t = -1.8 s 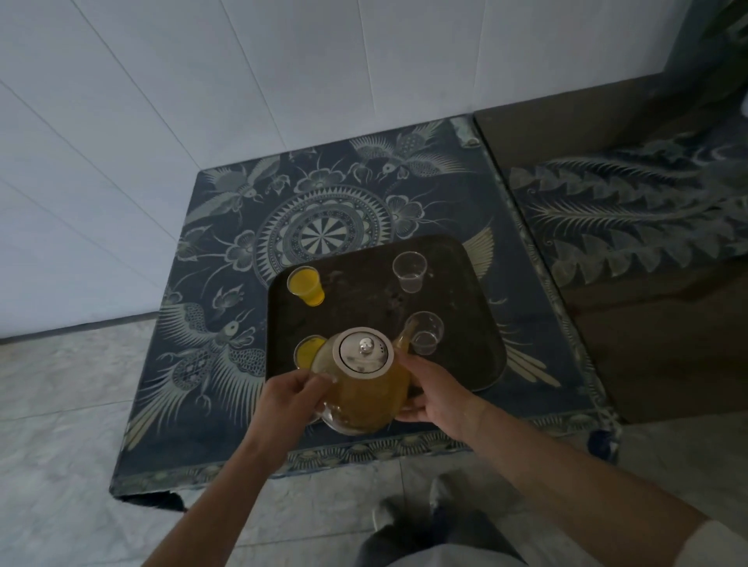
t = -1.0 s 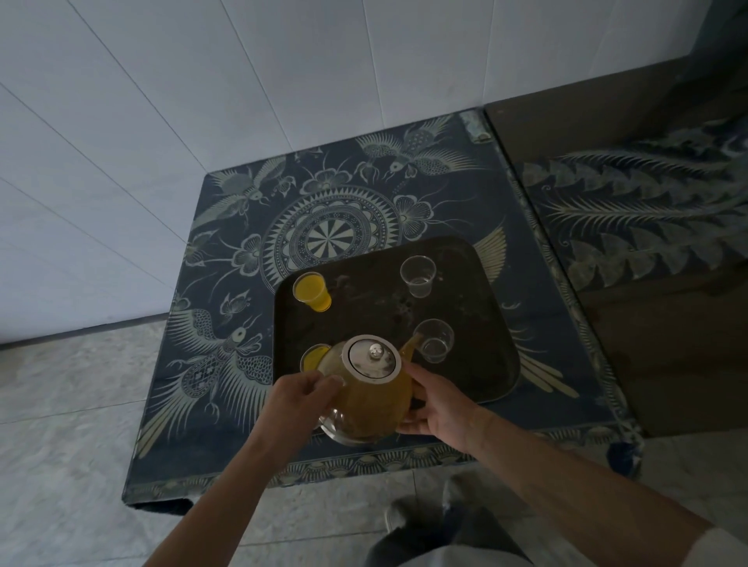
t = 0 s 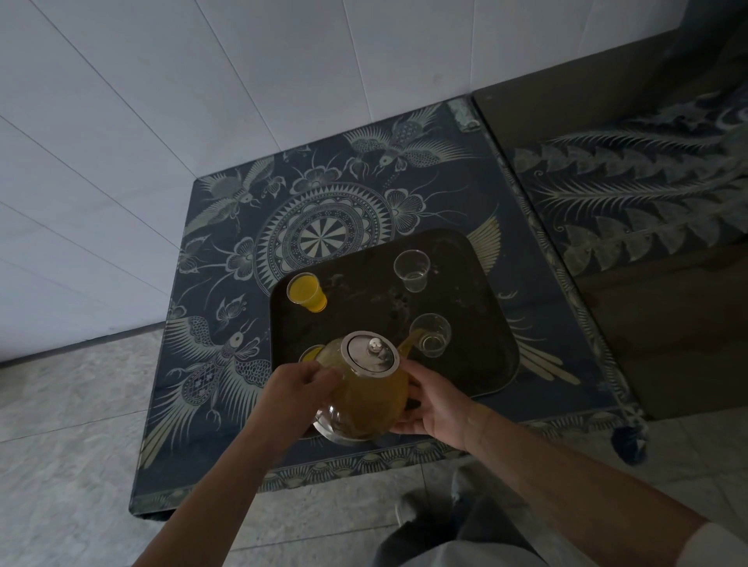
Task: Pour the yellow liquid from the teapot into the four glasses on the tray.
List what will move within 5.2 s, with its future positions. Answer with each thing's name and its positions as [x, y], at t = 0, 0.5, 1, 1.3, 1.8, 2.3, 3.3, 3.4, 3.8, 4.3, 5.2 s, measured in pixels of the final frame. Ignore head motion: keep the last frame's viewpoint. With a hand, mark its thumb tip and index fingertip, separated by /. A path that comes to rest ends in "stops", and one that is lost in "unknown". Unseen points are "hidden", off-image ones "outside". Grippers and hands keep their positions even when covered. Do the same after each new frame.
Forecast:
left hand: [338, 371]/[327, 396] [336, 372]/[329, 401] [336, 372]/[330, 399] [335, 370]/[328, 398] [335, 370]/[329, 400] [333, 369]/[326, 399] [339, 366]/[331, 397] [339, 366]/[332, 396] [342, 366]/[333, 399] [343, 369]/[333, 401] [343, 378]/[343, 408]

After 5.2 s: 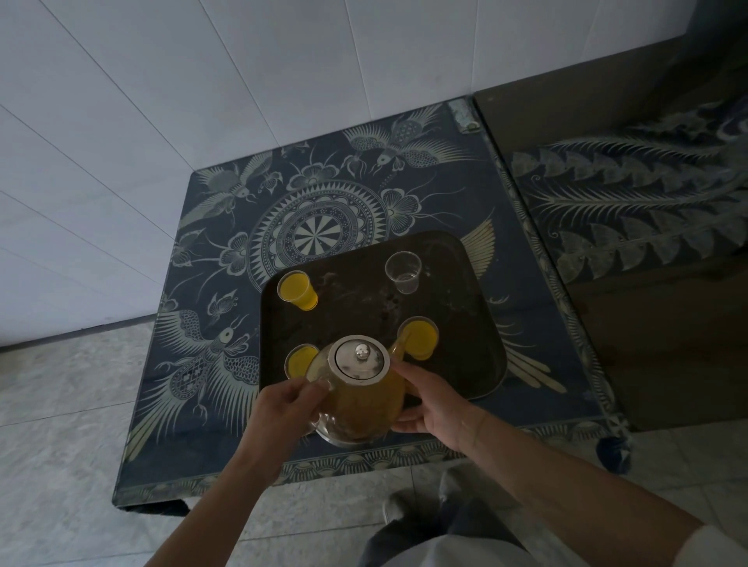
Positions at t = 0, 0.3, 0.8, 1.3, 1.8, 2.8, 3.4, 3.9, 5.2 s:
glass teapot with metal lid: [356, 389] [356, 377] [332, 328] [318, 289] [323, 282] [332, 282] [331, 282] stops
left hand: [325, 380]/[323, 409] [326, 370]/[312, 405] [295, 317]/[281, 351] [284, 268]/[278, 297] [297, 260]/[288, 281] [317, 253]/[307, 271] [318, 252]/[311, 266] [316, 253]/[307, 267] [316, 253]/[301, 271]
right hand: [386, 356]/[381, 370] [387, 340]/[383, 350] [371, 292]/[369, 306] [353, 263]/[355, 281] [359, 264]/[362, 283] [367, 270]/[361, 288] [365, 273]/[361, 290] [364, 275]/[357, 291] [362, 275]/[355, 296]

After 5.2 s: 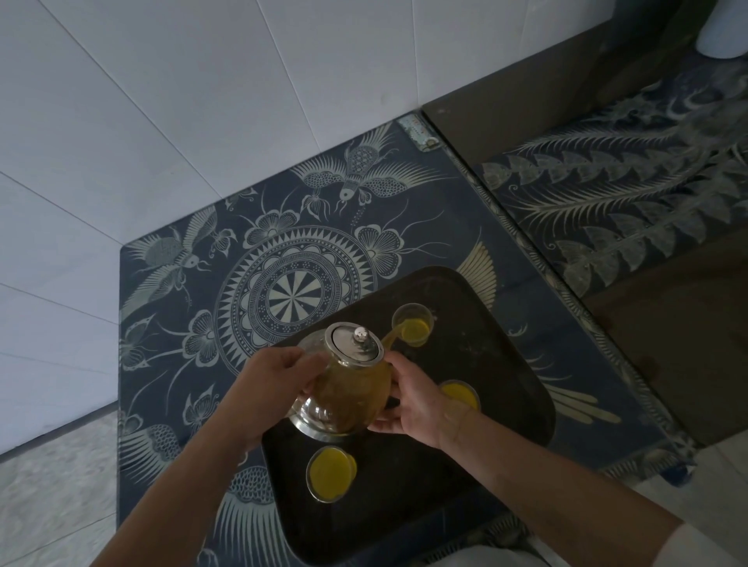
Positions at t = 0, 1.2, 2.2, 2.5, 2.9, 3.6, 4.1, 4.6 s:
glass teapot with metal lid: [342, 381] [342, 381] [341, 383] [340, 383] [340, 384] [342, 384] [341, 377] [289, 376]
left hand: [324, 353]/[315, 386] [328, 349]/[314, 386] [328, 351]/[316, 385] [326, 349]/[316, 384] [326, 348]/[316, 383] [325, 354]/[316, 386] [313, 370]/[303, 401] [239, 412]/[248, 431]
right hand: [375, 350]/[367, 370] [376, 350]/[366, 369] [374, 352]/[363, 370] [374, 352]/[362, 370] [374, 351]/[361, 372] [376, 350]/[366, 369] [377, 338]/[378, 353] [333, 323]/[337, 320]

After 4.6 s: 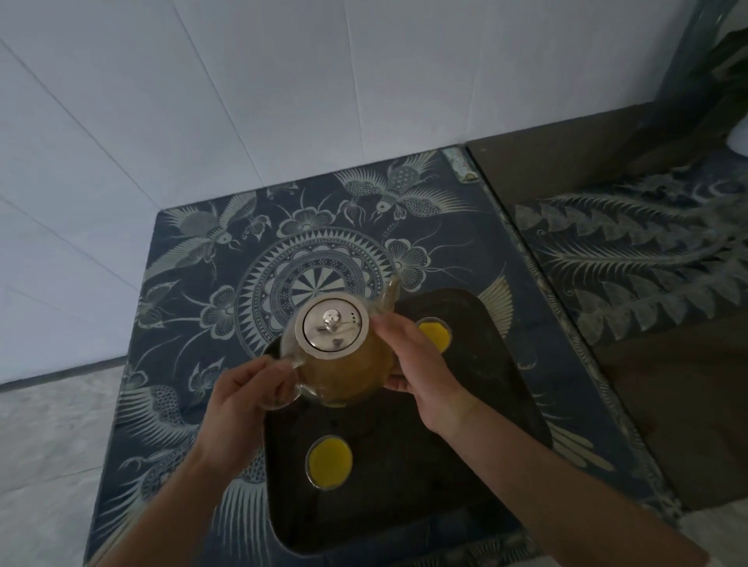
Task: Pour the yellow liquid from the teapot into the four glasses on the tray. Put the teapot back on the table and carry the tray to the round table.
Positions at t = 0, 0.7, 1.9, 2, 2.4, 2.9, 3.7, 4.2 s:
glass teapot with metal lid: [337, 350] [197, 399] [167, 448] [170, 449] [172, 448] [168, 447] stops
left hand: [290, 371]/[278, 396] [129, 457]/[148, 484] [134, 499]/[147, 522] [138, 499]/[149, 524] [145, 500]/[156, 519] [134, 496]/[153, 515] [160, 471]/[161, 473] [255, 386]/[247, 381]
right hand: [375, 314]/[373, 314] [201, 357]/[220, 352] [174, 410]/[180, 404] [175, 411]/[182, 403] [175, 412]/[184, 400] [167, 410]/[175, 402] [252, 342]/[249, 328] [438, 305]/[431, 292]

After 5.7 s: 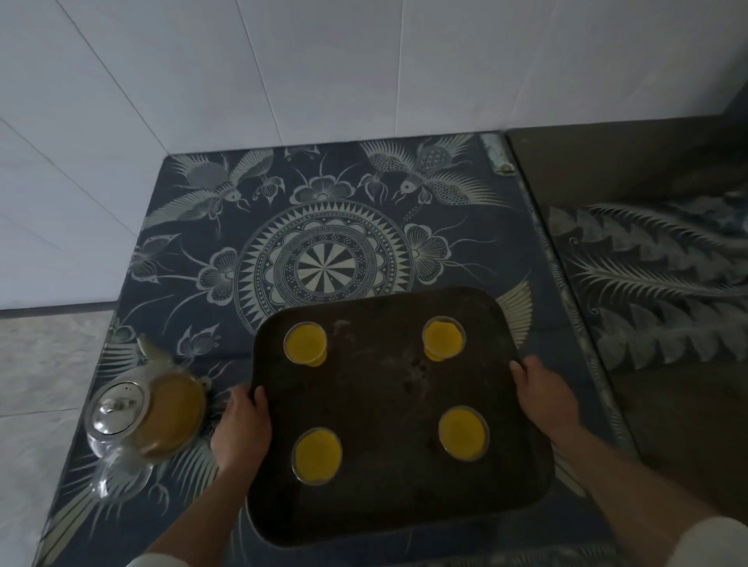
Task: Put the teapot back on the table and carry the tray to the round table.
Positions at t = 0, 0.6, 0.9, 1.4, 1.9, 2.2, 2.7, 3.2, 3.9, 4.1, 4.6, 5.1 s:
dark rectangular tray: [392, 406] [392, 405] [390, 402] [393, 388] [398, 384] [401, 404] [373, 489] outside outside outside hidden hidden
clear plastic cup: [306, 345] [305, 345] [303, 342] [302, 316] [281, 303] [259, 321] [181, 419] outside outside hidden hidden hidden
clear plastic cup: [317, 455] [315, 454] [312, 451] [305, 435] [301, 456] [297, 500] outside outside outside hidden hidden hidden
clear plastic cup: [443, 338] [442, 339] [440, 334] [446, 315] [451, 291] [447, 297] [401, 358] [249, 506] outside hidden hidden hidden
clear plastic cup: [464, 433] [463, 434] [461, 428] [467, 407] [479, 382] [480, 387] [457, 436] [359, 548] outside outside hidden hidden
left hand: [259, 388]/[255, 400] [257, 389]/[250, 400] [254, 386]/[250, 399] [244, 365]/[242, 378] [217, 376]/[216, 391] [193, 418]/[193, 430] outside outside unknown
right hand: [515, 362]/[523, 378] [517, 365]/[519, 382] [515, 360]/[519, 377] [528, 343]/[533, 360] [544, 313]/[547, 329] [546, 312]/[551, 330] [509, 337]/[518, 353] [381, 410]/[393, 414] outside outside outside unknown

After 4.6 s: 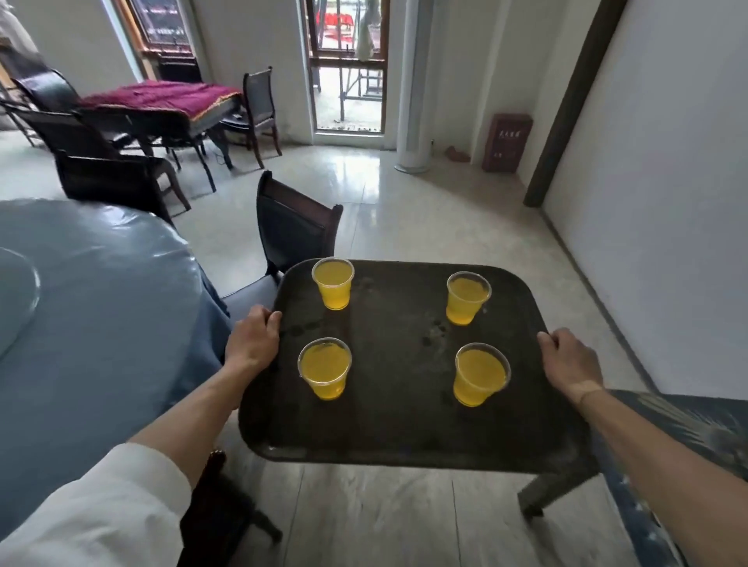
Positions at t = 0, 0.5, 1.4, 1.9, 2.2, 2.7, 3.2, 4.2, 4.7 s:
dark rectangular tray: [411, 359] [333, 324] [256, 293] [193, 298] [167, 304] [137, 311] [125, 318] [118, 326] [113, 327]
clear plastic cup: [333, 283] [245, 274] [150, 274] [76, 290] [44, 303] [17, 325] [18, 345] [16, 368] [15, 371]
clear plastic cup: [325, 367] [255, 354] [191, 342] [129, 352] [105, 360] [91, 366] [100, 369] [108, 375] [109, 374]
clear plastic cup: [466, 297] [367, 260] [264, 231] [197, 236] [167, 244] [128, 258] [110, 274] [89, 291] [84, 293]
clear plastic cup: [480, 373] [392, 320] [303, 272] [243, 272] [215, 277] [181, 281] [166, 287] [150, 296] [145, 295]
left hand: [273, 310]/[268, 320] [192, 315]/[187, 330] [106, 333]/[104, 352] [34, 353]/[33, 373] [2, 366]/[5, 386] outside [6, 399]/[11, 418] [21, 414]/[31, 429] [21, 416]/[31, 430]
right hand: [538, 330]/[544, 347] [434, 274]/[440, 288] [319, 225]/[327, 236] [257, 227]/[267, 239] [225, 233]/[234, 242] [184, 241]/[195, 249] [159, 253]/[171, 260] [133, 267]/[147, 272] [127, 268]/[141, 272]

